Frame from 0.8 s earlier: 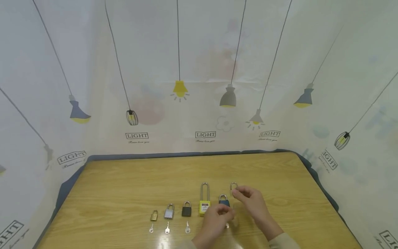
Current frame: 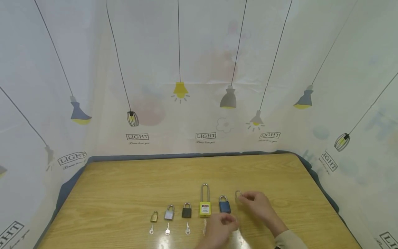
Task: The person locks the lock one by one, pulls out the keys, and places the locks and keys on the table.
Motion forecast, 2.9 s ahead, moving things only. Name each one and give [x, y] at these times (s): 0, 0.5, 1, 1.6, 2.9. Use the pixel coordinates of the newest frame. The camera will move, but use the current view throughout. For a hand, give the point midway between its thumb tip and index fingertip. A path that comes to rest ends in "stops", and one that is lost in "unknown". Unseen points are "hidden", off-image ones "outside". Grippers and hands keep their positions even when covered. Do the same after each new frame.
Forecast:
right hand: [238, 194] [240, 200] [240, 200] [241, 201] [251, 196]

